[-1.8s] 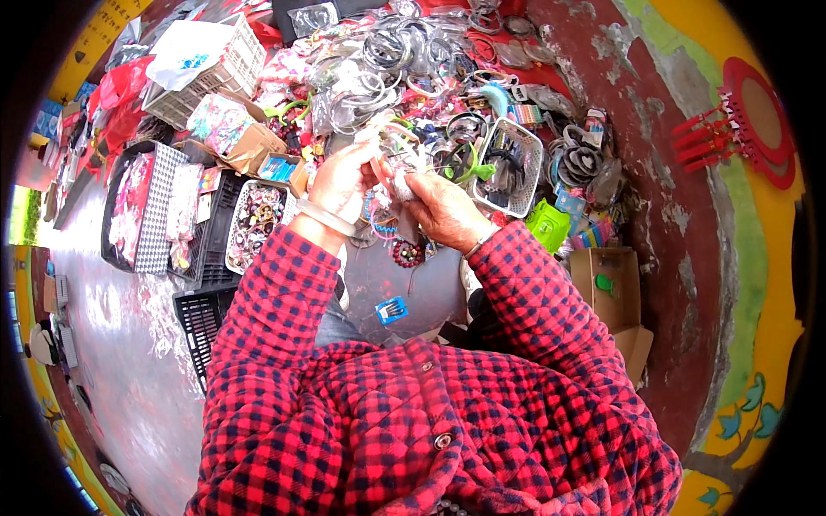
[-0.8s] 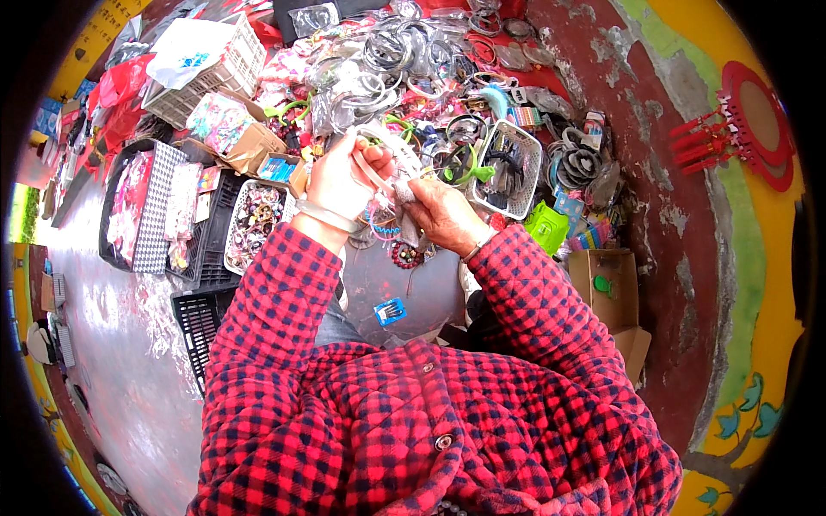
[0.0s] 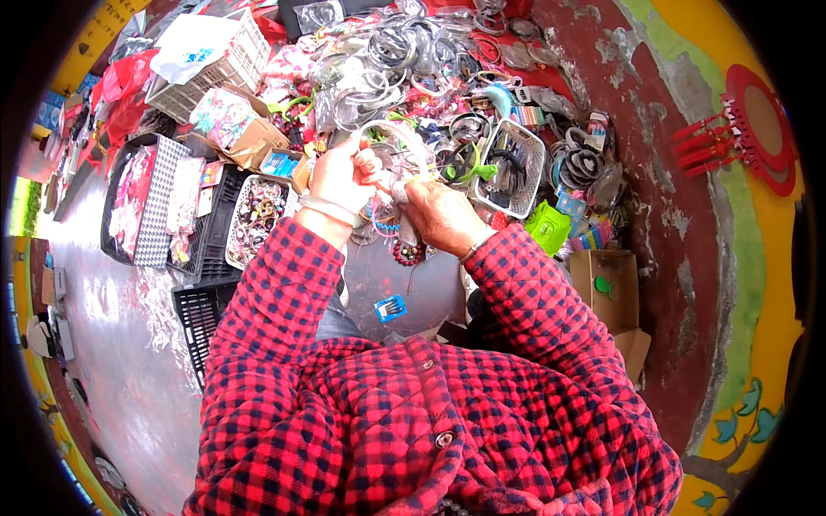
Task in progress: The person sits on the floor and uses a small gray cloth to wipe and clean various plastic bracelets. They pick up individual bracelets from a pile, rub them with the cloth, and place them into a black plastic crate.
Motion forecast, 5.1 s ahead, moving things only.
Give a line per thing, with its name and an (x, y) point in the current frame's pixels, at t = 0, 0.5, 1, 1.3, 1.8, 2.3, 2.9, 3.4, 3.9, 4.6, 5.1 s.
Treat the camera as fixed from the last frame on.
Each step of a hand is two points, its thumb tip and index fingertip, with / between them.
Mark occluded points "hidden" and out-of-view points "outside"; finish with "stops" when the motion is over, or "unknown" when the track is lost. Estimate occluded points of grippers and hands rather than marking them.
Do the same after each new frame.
small gray cloth: (404, 200) (445, 189) (453, 168) (456, 197) (457, 190) (460, 208) (457, 218) (469, 209) (463, 207) (502, 166) (453, 210)
pale pinkish-white plastic headband: (391, 148) (363, 114) (389, 112) (411, 133) (428, 198) (431, 204) (433, 210) (433, 200) (436, 197) (420, 168) (424, 190)
left hand: (356, 131)/(365, 143) (309, 111)/(321, 138) (328, 123)/(336, 164) (365, 128)/(375, 155) (416, 181)/(421, 200) (413, 190)/(419, 197) (436, 215)/(434, 223) (419, 203)/(424, 210) (429, 206)/(438, 207) (397, 176)/(403, 188) (416, 197)/(419, 203)
right hand: (408, 207)/(418, 200) (457, 161)/(444, 156) (477, 155)/(452, 142) (483, 164)/(456, 146) (462, 184)/(448, 176) (461, 199)/(441, 193) (450, 209)/(441, 204) (467, 196)/(455, 198) (457, 193)/(455, 193) (523, 136)/(509, 123) (447, 184)/(457, 185)

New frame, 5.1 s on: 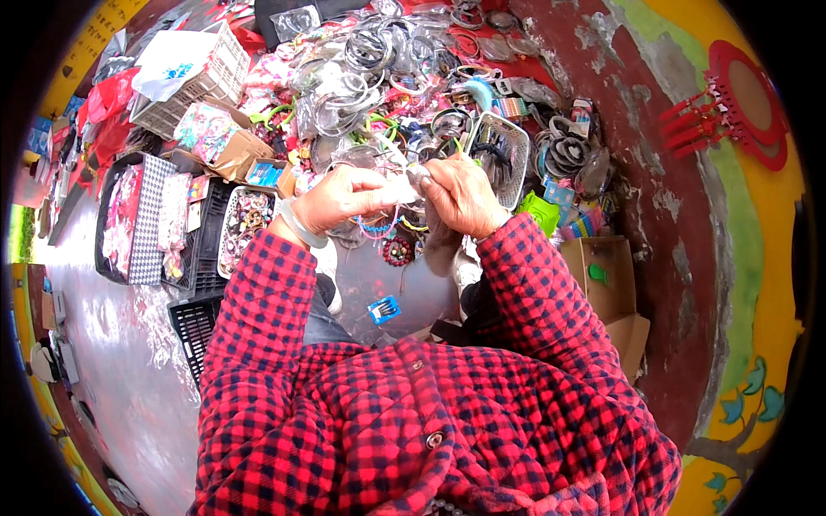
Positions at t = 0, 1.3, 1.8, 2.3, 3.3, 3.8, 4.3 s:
small gray cloth: (432, 209) (377, 196) (384, 186) (385, 183) (394, 171) stops
pale pinkish-white plastic headband: (400, 191) (346, 157) (357, 144) (375, 149) (380, 135) (377, 134) (367, 141)
left hand: (392, 198)/(397, 205) (320, 132)/(330, 135) (367, 150)/(363, 135) (340, 139)/(364, 148) (366, 138)/(386, 136) (359, 139)/(372, 144) (342, 146)/(341, 168)
right hand: (424, 183)/(435, 183) (391, 200)/(382, 189) (385, 190)/(377, 174) (388, 193)/(398, 186) (394, 185)/(404, 176) (405, 186)/(404, 172) (412, 189)/(402, 176)

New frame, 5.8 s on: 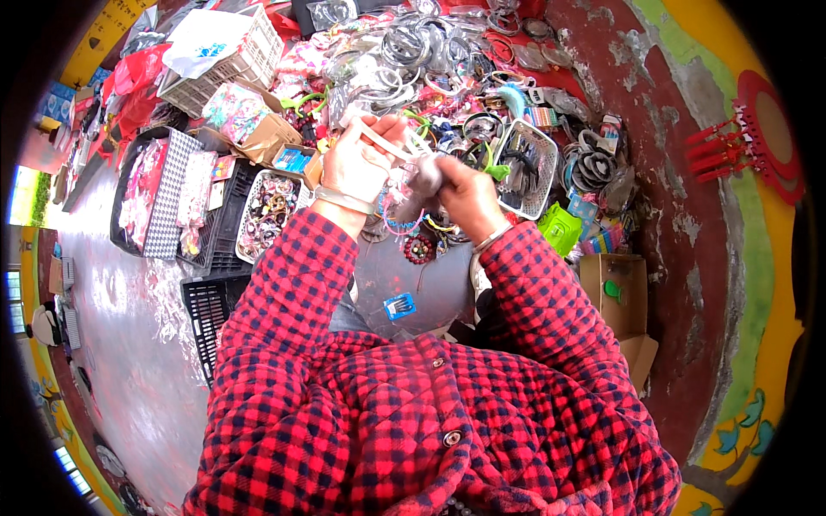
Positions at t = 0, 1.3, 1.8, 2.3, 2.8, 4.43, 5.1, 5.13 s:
small gray cloth: (422, 182) (429, 158) (429, 161) (422, 167) (419, 183) (468, 193) (467, 212) (465, 211)
pale pinkish-white plastic headband: (385, 139) (391, 139) (398, 141) (384, 144) (398, 138) (217, 398) (218, 381) (218, 380)
left hand: (353, 118)/(373, 116) (378, 125)/(389, 121) (404, 150)/(421, 146) (367, 124)/(386, 130) (359, 117)/(368, 124) (227, 415)/(227, 415) (212, 395)/(213, 395) (213, 395)/(213, 394)
right hand: (441, 188)/(429, 168) (421, 180)/(427, 150) (417, 180)/(431, 165) (414, 193)/(416, 173) (419, 203)/(425, 179) (468, 209)/(481, 184) (465, 224)/(476, 204) (464, 226)/(475, 205)

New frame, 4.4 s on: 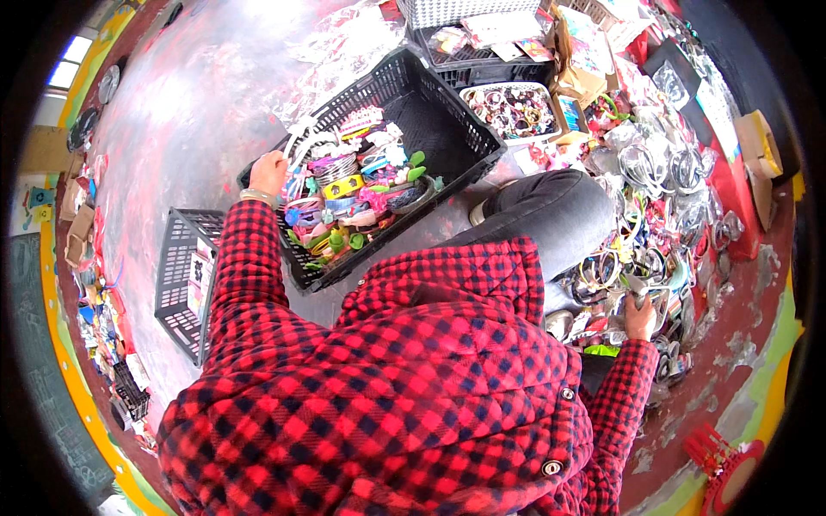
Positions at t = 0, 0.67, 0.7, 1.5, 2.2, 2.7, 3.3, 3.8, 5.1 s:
small gray cloth: (636, 289) (622, 296) (622, 294) (607, 299) (643, 309) (601, 486) (589, 468) (563, 416) (625, 409)
pale pinkish-white plastic headband: (302, 139) (315, 131) (316, 131) (325, 146) (327, 142) hidden hidden hidden hidden
left hand: (288, 160)/(287, 160) (294, 132)/(293, 132) (293, 133)/(293, 133) (301, 150)/(299, 153) (305, 139)/(302, 135) (522, 120)/(535, 116) (593, 196)/(606, 198) (578, 200)/(599, 193) (544, 228)/(553, 227)
right hand: (628, 296)/(643, 295) (616, 299)/(628, 298) (614, 299)/(627, 298) (600, 300)/(611, 299) (651, 332)/(662, 319) (612, 495)/(622, 491) (586, 474)/(597, 475) (571, 428)/(573, 424) (583, 406)/(581, 398)

